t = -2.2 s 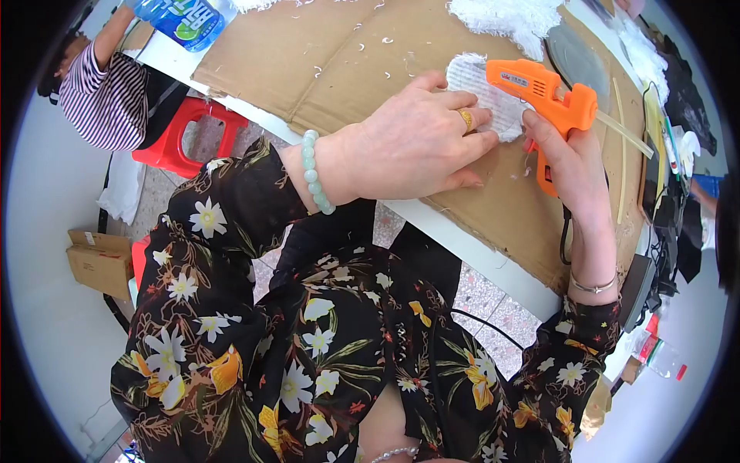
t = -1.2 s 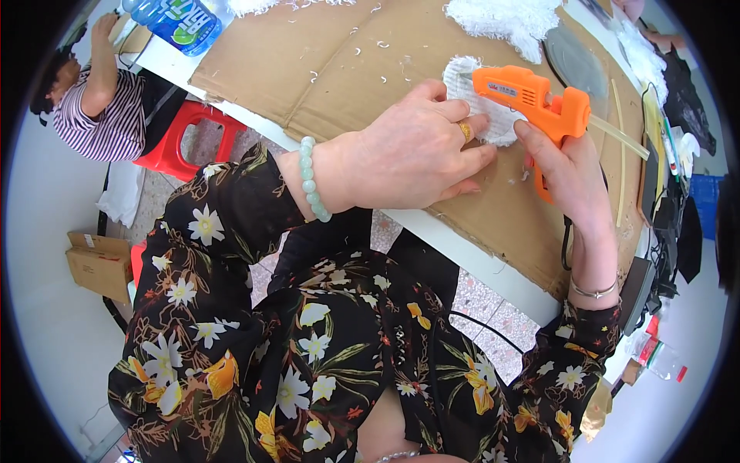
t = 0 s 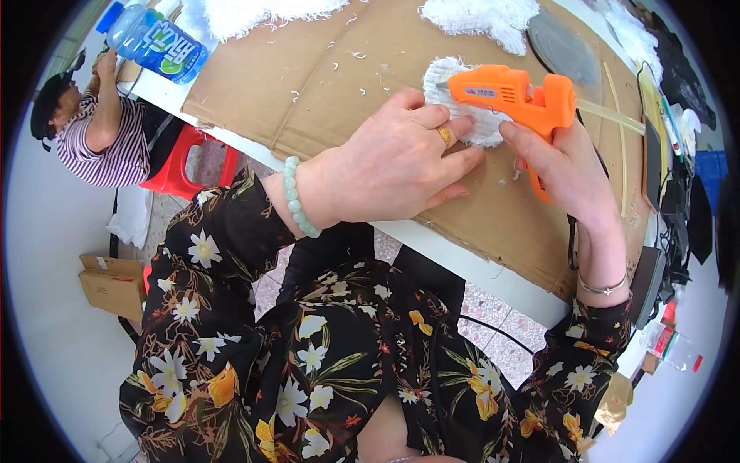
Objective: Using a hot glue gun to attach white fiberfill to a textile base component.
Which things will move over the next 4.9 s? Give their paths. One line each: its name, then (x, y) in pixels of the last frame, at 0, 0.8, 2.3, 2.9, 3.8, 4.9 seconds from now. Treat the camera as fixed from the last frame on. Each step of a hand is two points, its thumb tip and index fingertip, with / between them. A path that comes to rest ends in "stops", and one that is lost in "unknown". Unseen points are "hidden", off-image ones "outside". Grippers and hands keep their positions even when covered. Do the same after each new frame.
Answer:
orange hot glue gun: (523, 102) (555, 87) (514, 77) (515, 83) (515, 82) (543, 85)
left hand: (456, 187)/(467, 156) (442, 183)/(462, 151) (419, 57)/(409, 53) (411, 61)/(439, 50) (418, 117)/(418, 73) (410, 68)/(449, 24)
right hand: (505, 132)/(506, 110) (544, 83)/(520, 94) (502, 66)/(480, 66) (507, 73)/(482, 77) (504, 74)/(482, 68) (538, 78)/(508, 73)

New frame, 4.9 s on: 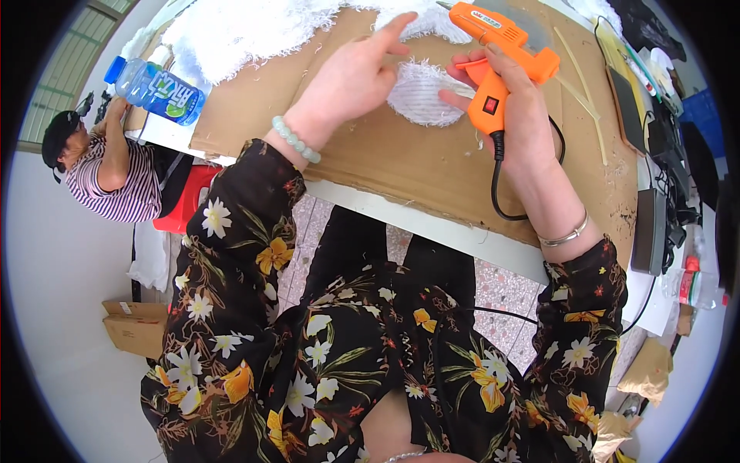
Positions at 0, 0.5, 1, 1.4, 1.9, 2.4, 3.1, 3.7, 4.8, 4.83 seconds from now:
orange hot glue gun: (503, 52) (511, 56) (507, 57) (510, 48) (507, 63) (479, 73) (475, 68) stops
left hand: (387, 68)/(411, 21) (389, 62)/(430, 22) (378, 59)/(416, 25) (359, 42)/(361, 28) (378, 59)/(375, 55) (380, 60)/(376, 63) (385, 57)/(380, 59) stops
right hand: (496, 46)/(470, 50) (505, 51)/(480, 57) (501, 50)/(475, 56) (505, 45)/(478, 49) (495, 66)/(473, 69) (468, 73)/(459, 100) (461, 69)/(456, 83) (455, 75)/(462, 103) (455, 77)/(468, 106) (454, 77)/(467, 107)

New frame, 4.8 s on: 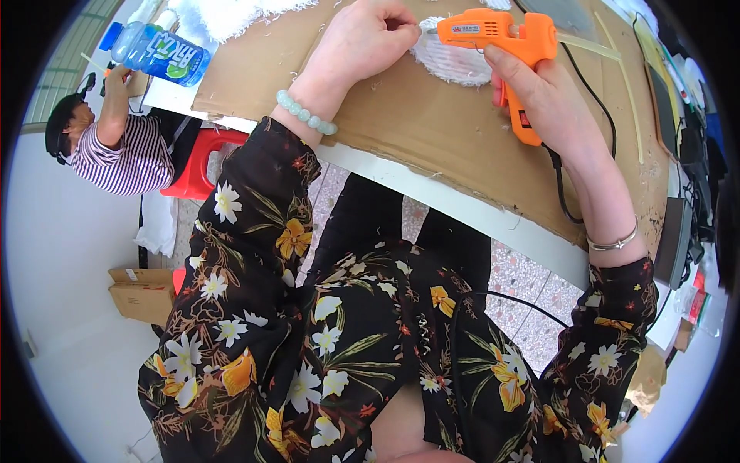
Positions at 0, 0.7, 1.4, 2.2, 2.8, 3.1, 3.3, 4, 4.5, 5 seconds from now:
orange hot glue gun: (508, 42) (520, 56) (571, 42) (583, 63) (599, 78) (594, 71) (582, 76) (537, 80) (522, 68) (534, 73)
left hand: (414, 27)/(408, 30) (411, 33)/(409, 33) (424, 47)/(421, 39) (444, 52)/(455, 42) (439, 47)/(459, 41) (417, 33)/(422, 28) (435, 59)/(444, 47) (433, 68)/(437, 60) (429, 60)/(427, 55) (439, 63)/(439, 58)
right hand: (489, 53)/(500, 86) (504, 63)/(511, 92) (574, 42)/(547, 54) (587, 59)/(558, 60) (624, 86)/(604, 98) (625, 77)/(593, 85) (596, 85)/(568, 89) (532, 93)/(515, 92) (515, 78)/(505, 86) (523, 85)/(522, 108)

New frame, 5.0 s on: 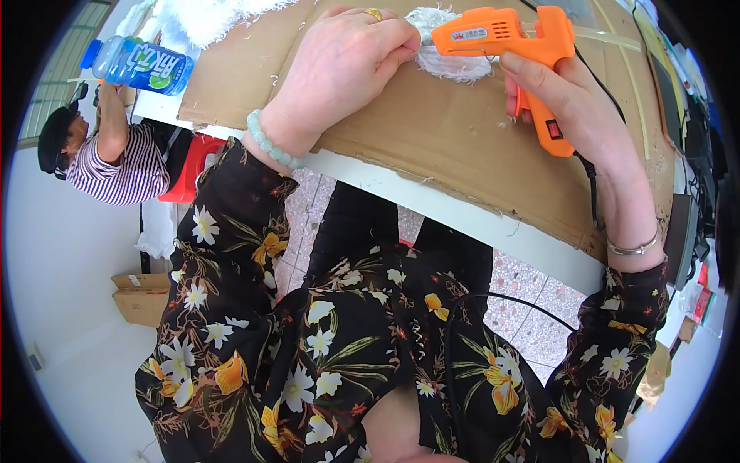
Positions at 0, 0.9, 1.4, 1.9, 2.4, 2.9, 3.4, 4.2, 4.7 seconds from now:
orange hot glue gun: (516, 45) (533, 64) (532, 53) (540, 65) (542, 68) (541, 66) (546, 65) (558, 65) (577, 51)
left hand: (409, 50)/(408, 44) (411, 48)/(408, 44) (409, 41)/(404, 35) (420, 46)/(423, 35) (397, 22)/(409, 6) (404, 9)/outside (423, 66)/(447, 56) (451, 66)/(454, 45) (445, 71)/(439, 49)
right hand: (504, 59)/(509, 87) (525, 77)/(525, 90) (527, 73)/(528, 87) (528, 77)/(535, 92) (531, 80)/(538, 98) (531, 77)/(539, 97) (544, 80)/(537, 79) (557, 83)/(558, 87) (568, 72)/(566, 72)

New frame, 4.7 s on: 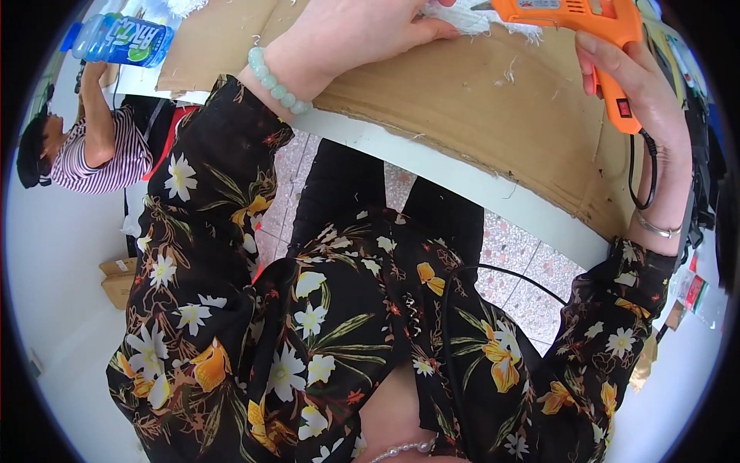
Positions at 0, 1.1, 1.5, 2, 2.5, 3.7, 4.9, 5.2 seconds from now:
orange hot glue gun: (583, 19) (577, 32) (576, 28) (573, 23) (574, 20) (572, 15) (565, 16) (566, 10)
left hand: (436, 23)/outside (440, 27)/outside (441, 21)/(433, 2) (453, 22)/(428, 10) (457, 22)/(438, 12) (464, 13)/outside (460, 5)/outside outside
right hand: (573, 37)/(568, 38) (571, 51)/(569, 56) (575, 51)/(579, 64) (574, 45)/(580, 60) (570, 39)/(577, 56) (569, 43)/(571, 49) (558, 35)/(567, 40) (560, 32)/(567, 36)

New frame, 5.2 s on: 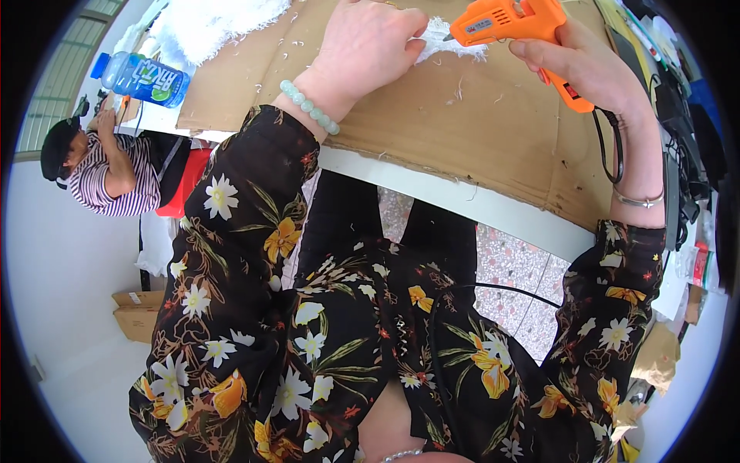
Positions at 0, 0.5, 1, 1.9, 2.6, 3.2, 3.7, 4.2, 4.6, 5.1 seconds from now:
orange hot glue gun: (521, 25) (559, 21) outside outside outside outside (526, 2) stops
left hand: (420, 39)/(409, 34) (358, 10)/outside (451, 91)/(450, 45) (334, 32)/(335, 22) (428, 82)/(422, 43) (403, 87)/(391, 54) (367, 48)/(367, 31) (355, 22)/(370, 7) outside (379, 13)/outside
right hand: (517, 48)/(529, 51) outside/(530, 3) outside outside outside outside outside stops

